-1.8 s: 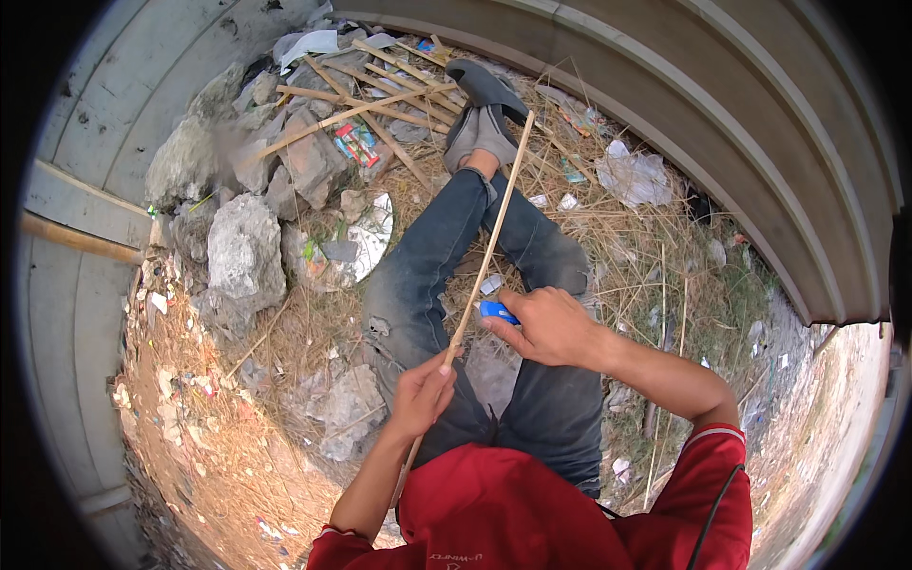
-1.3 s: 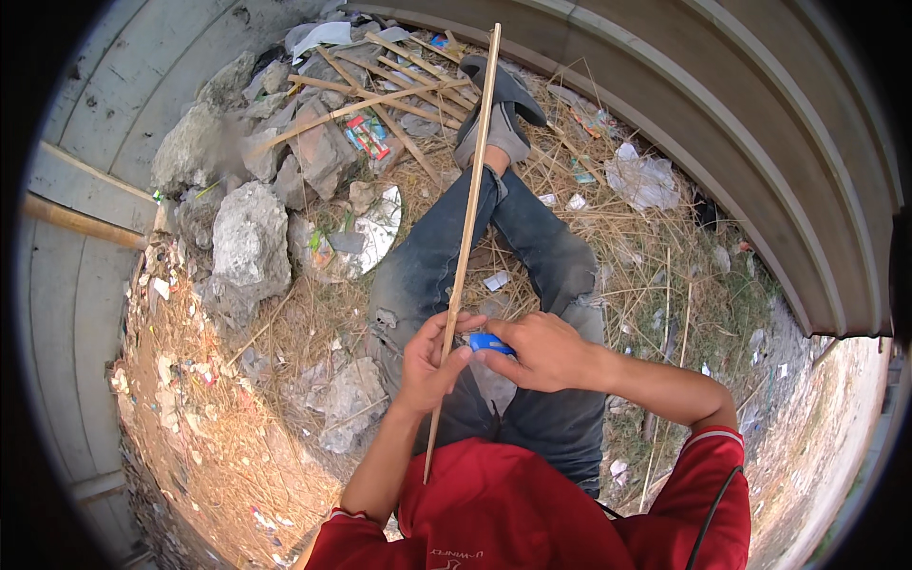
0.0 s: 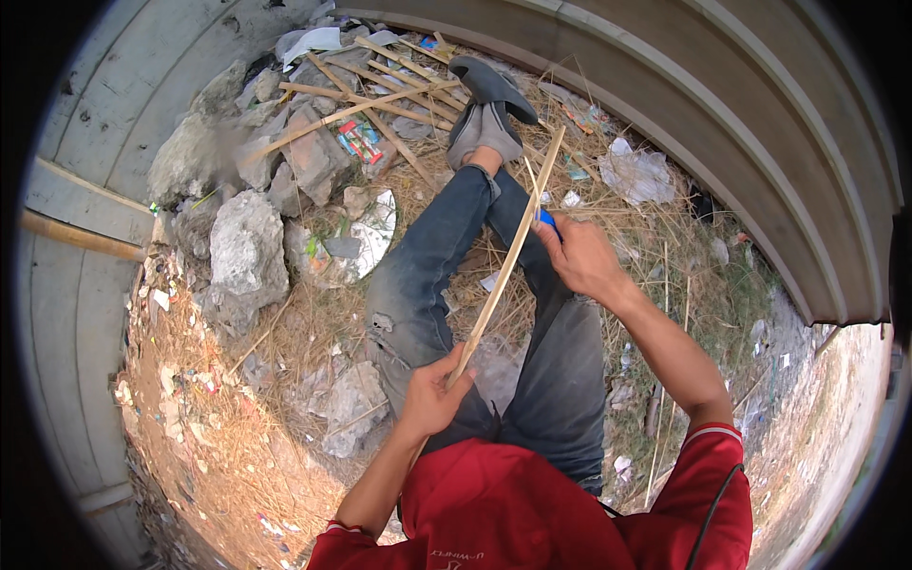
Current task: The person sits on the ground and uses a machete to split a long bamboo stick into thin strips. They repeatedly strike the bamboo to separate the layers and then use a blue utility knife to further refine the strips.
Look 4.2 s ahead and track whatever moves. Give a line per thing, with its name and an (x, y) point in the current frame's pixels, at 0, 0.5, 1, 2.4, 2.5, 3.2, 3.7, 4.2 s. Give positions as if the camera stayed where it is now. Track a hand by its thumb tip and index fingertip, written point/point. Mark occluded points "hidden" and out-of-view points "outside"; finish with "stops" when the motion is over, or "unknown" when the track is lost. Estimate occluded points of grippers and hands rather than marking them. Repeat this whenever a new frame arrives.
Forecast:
long flat bamboo strip: (499, 289) (219, 190) (379, 261) (443, 278) (444, 277) (447, 286) (436, 293) (418, 292)
blue utility knife: (547, 222) (589, 164) (486, 248) (463, 343) (464, 343) (465, 359) (453, 348) (464, 346)
left hand: (470, 376)/(465, 351) (269, 325)/(233, 312) (311, 282)/(333, 242) (409, 317)/(434, 294) (413, 321)/(434, 297) (446, 353)/(434, 315) (438, 344)/(435, 314) (416, 337)/(425, 305)
right hand: (538, 225)/(558, 237) (581, 166)/(583, 197) (442, 248)/(440, 239) (461, 365)/(465, 354) (463, 366)/(466, 358) (458, 374)/(459, 376) (445, 368)/(441, 361) (465, 369)/(469, 365)

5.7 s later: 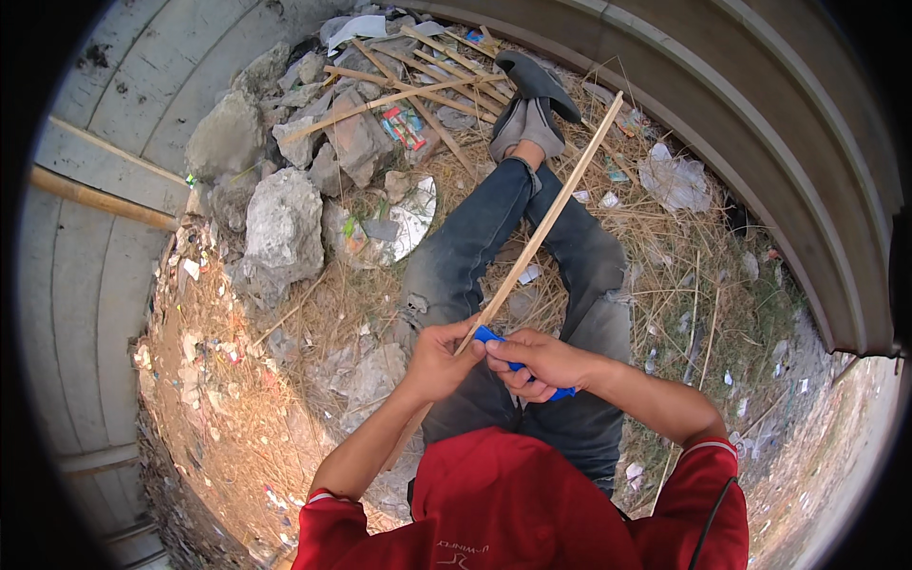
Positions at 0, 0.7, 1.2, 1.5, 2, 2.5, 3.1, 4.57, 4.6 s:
long flat bamboo strip: (502, 294) (492, 285) (508, 303) (519, 328) (514, 331) (507, 335) (498, 343) (601, 178) (604, 182)
blue utility knife: (510, 358) (503, 353) (507, 350) (517, 340) (513, 362) (513, 347) (513, 322) (622, 346) (622, 346)
dark-bladed machete: hidden hidden (676, 429) (676, 429) (676, 429) (676, 429) (676, 429) (676, 429) (681, 370)
left hand: (488, 342)/(493, 318) (480, 345)/(485, 324) (486, 364)/(494, 331) (494, 370)/(503, 342) (490, 372)/(507, 360) (500, 366)/(495, 379) (494, 361)/(503, 337) (640, 232)/(634, 215) (640, 232)/(635, 214)
right hand: (489, 343)/(509, 370) (491, 342)/(486, 377) (519, 345)/(487, 322) (519, 348)/(501, 336) (522, 356)/(498, 345) (512, 343)/(502, 334) (514, 326)/(503, 318) (652, 391)/(674, 393) (653, 399)/(676, 402)

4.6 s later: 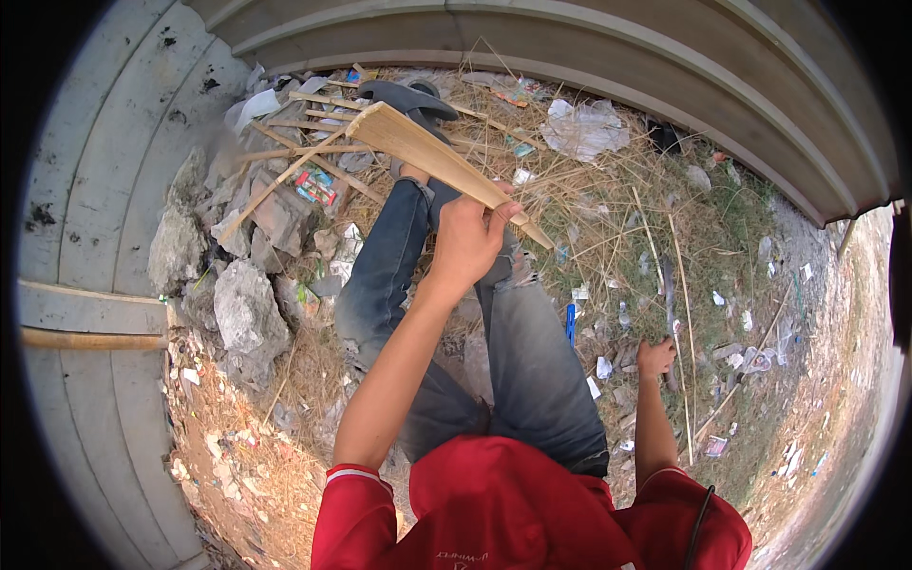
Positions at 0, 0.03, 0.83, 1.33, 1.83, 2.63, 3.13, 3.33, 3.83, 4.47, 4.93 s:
long flat bamboo strip: (456, 171) (461, 174) (505, 133) (502, 147) (503, 149) (492, 149) (494, 143) (478, 153) (478, 156) (483, 160) (493, 155)
dark-bladed machete: (668, 311) (668, 310) (684, 235) (585, 231) (591, 242) (567, 280) (570, 282) (574, 270) (574, 293) (670, 189) (691, 200)
left hand: (516, 205)/(507, 190) (517, 204)/(509, 189) (527, 146)/(508, 147) (523, 160)/(509, 157) (521, 161)/(510, 159) (512, 157)/(501, 159) (511, 147)/(500, 150) (497, 154)/(486, 154) (494, 160)/(485, 158) (508, 169)/(506, 168) (517, 167)/(515, 167)
right hand: (644, 342)/(668, 336) (650, 349)/(675, 343) (696, 304)/(696, 296) (615, 302)/(603, 304) (622, 312)/(607, 312) (580, 342)/(593, 330) (581, 338)/(590, 330) (591, 327)/(599, 323) (586, 347)/(594, 351) (626, 321)/(619, 312) (632, 332)/(628, 321)

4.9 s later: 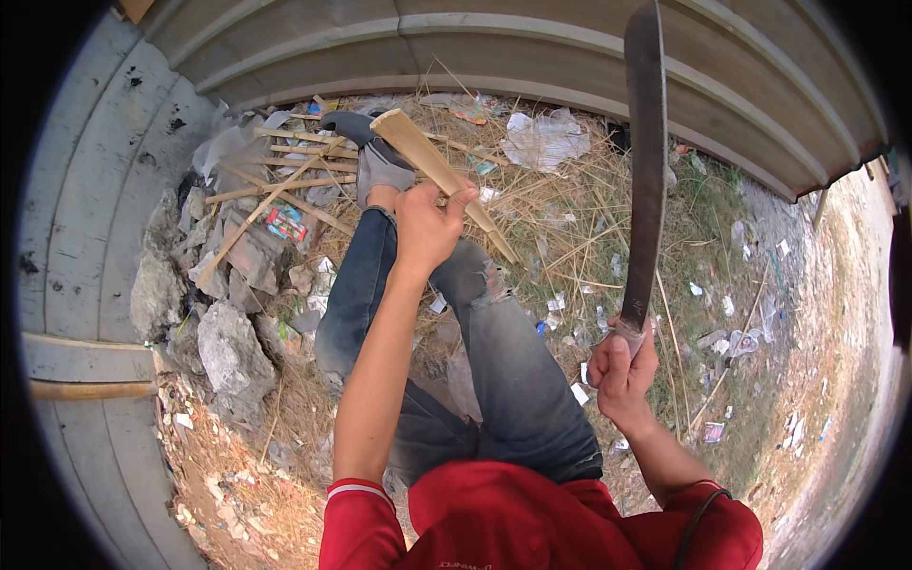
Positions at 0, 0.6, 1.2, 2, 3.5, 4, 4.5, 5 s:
long flat bamboo strip: (447, 181) (389, 215) (353, 331) (427, 328) (422, 328) (423, 336) (429, 341) (416, 362)
blue utility knife: (542, 328) (542, 328) (542, 328) hidden (459, 339) (452, 341) (459, 316) (542, 185)
dark-bladed machete: (647, 202) (581, 280) (648, 340) stops
left hand: (472, 191)/(470, 191) (401, 208)/(395, 209) (286, 358)/(279, 347) (340, 405)/(353, 392) (425, 345)/(434, 329) (427, 345)/(435, 349) (428, 357)/(431, 355) (411, 392)/(420, 380)
right hand: (603, 338)/(599, 327) (593, 337)/(602, 330) (586, 306)/(593, 293) (546, 343)/(556, 341) (461, 352)/(469, 336) (443, 354)/(457, 342) (448, 321)/(475, 317) (542, 190)/(563, 215)

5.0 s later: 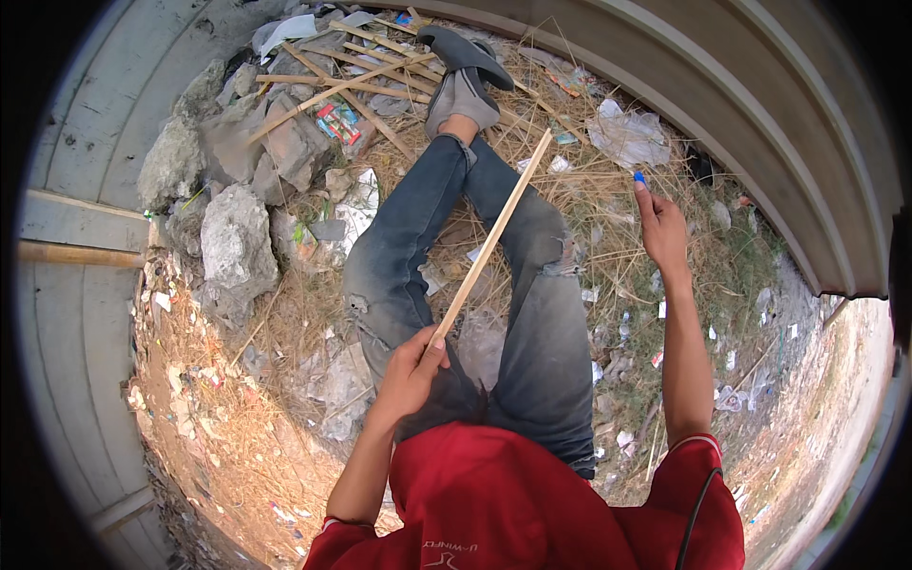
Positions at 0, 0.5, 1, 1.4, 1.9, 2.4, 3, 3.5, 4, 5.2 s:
long flat bamboo strip: (455, 309) (485, 279) (478, 295) (458, 334) (488, 261) (475, 290) (515, 341) (495, 272) (473, 269) (461, 270)
blue utility knife: (640, 181) (514, 302) (512, 290) (683, 163) (511, 293) (521, 290) (672, 155) (526, 242) (495, 306) (482, 303)
left hand: (441, 340)/(451, 330) (484, 300)/(484, 266) (476, 312)/(476, 292) (440, 376)/(440, 350) (483, 289)/(482, 254) (471, 320)/(472, 292) (473, 388)/(480, 360) (466, 309)/(484, 283) (456, 298)/(475, 275) (466, 304)/(467, 287)
right hand: (638, 186)/(643, 217) (502, 312)/(523, 315) (505, 291)/(532, 290) (680, 165)/(682, 196) (499, 304)/(523, 305) (510, 303)/(537, 303) (663, 156)/(666, 183) (498, 255)/(503, 253) (485, 314)/(508, 320) (470, 314)/(467, 307)

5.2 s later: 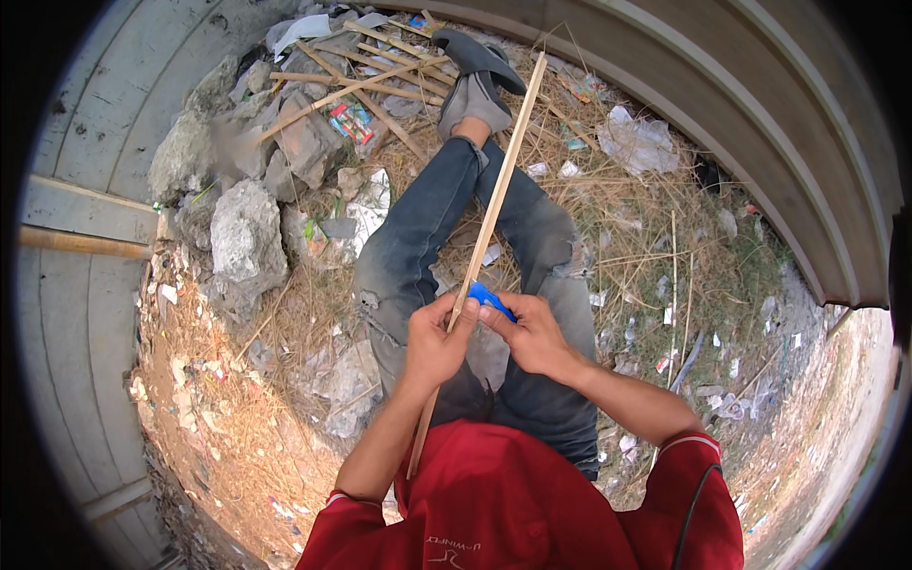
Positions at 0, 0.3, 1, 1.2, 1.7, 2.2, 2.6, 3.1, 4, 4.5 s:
long flat bamboo strip: (473, 269) (464, 263) (474, 270) (471, 268) (485, 262) (484, 280) (459, 279) (473, 300) (502, 252) (479, 251)
blue utility knife: (493, 302) (502, 297) (491, 308) (484, 304) (554, 246) (522, 271) (517, 276) (545, 208) (539, 200) (507, 257)
left hand: (477, 303)/(479, 286) (465, 305)/(462, 280) (479, 312)/(469, 277) (477, 307)/(465, 275) (491, 318)/(478, 278) (470, 329)/(464, 285) (458, 321)/(456, 284) (465, 339)/(471, 309) (466, 338)/(480, 313) (450, 318)/(457, 286)
right hand: (481, 312)/(478, 306) (490, 305)/(494, 309) (493, 323)/(502, 323) (486, 319)/(494, 319) (523, 253)/(532, 257) (500, 296)/(513, 297) (487, 296)/(505, 284) (534, 212)/(553, 225) (502, 211)/(511, 226) (495, 266)/(519, 266)

